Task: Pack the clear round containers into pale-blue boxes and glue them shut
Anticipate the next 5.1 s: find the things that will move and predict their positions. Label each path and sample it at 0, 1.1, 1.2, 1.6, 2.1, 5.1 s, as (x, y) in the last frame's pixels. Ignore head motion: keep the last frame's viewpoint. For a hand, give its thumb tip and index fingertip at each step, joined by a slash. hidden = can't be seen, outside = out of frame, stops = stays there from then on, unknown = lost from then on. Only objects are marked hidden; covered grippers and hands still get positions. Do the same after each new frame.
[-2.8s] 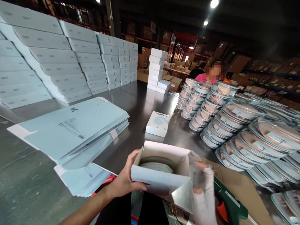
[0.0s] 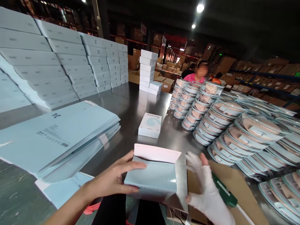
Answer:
pale-blue box: (154, 176) hidden hidden (168, 130) (169, 132) (169, 132)
pale-blue box: hidden hidden hidden hidden (60, 131) (149, 193)
left hand: (137, 190)/(147, 169) (148, 146)/(146, 134) (150, 144)/(150, 132) (149, 146)/(152, 132) (72, 109)/(52, 110) (142, 213)/(149, 186)

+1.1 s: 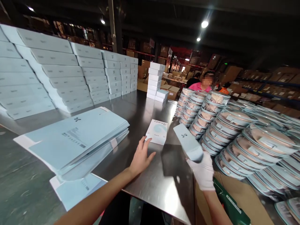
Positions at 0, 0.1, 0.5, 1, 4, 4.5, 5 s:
green hot glue gun: (231, 206) (231, 206) (231, 206) hidden hidden hidden (240, 223)
pale-blue box: hidden hidden hidden (79, 134) (155, 200) (157, 205) (156, 219)
left hand: (154, 153)/(152, 140) (156, 151)/(156, 138) (155, 152)/(158, 139) (91, 116)/(75, 116) (148, 221)/(155, 193) (146, 218)/(148, 192) outside/(143, 203)

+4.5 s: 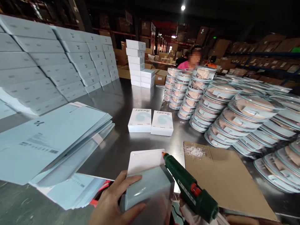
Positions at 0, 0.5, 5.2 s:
pale-blue box: (148, 186) (149, 198) (144, 169)
left hand: (137, 199)/(138, 177) (128, 220)/(134, 187) (120, 198)/(120, 153)

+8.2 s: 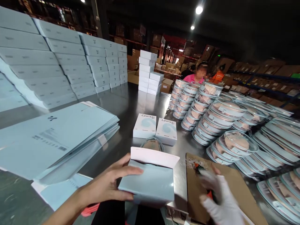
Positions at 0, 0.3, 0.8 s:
pale-blue box: (150, 178) (149, 184) (142, 169)
left hand: (132, 198)/(143, 174) (129, 195)/(125, 173) (115, 157)/(119, 152)
right hand: (192, 201)/(202, 167) (168, 203)/(168, 177) (165, 191)/(173, 165)

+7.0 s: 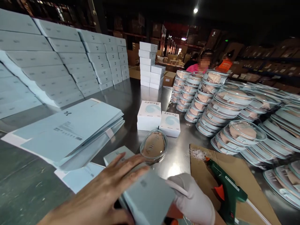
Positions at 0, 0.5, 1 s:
pale-blue box: (143, 191) (106, 163) (162, 171)
left hand: (128, 206)/(139, 167) (95, 166)/(101, 168) (148, 182)/(151, 147)
right hand: (169, 189)/(161, 199) (159, 148)/(157, 146) unknown

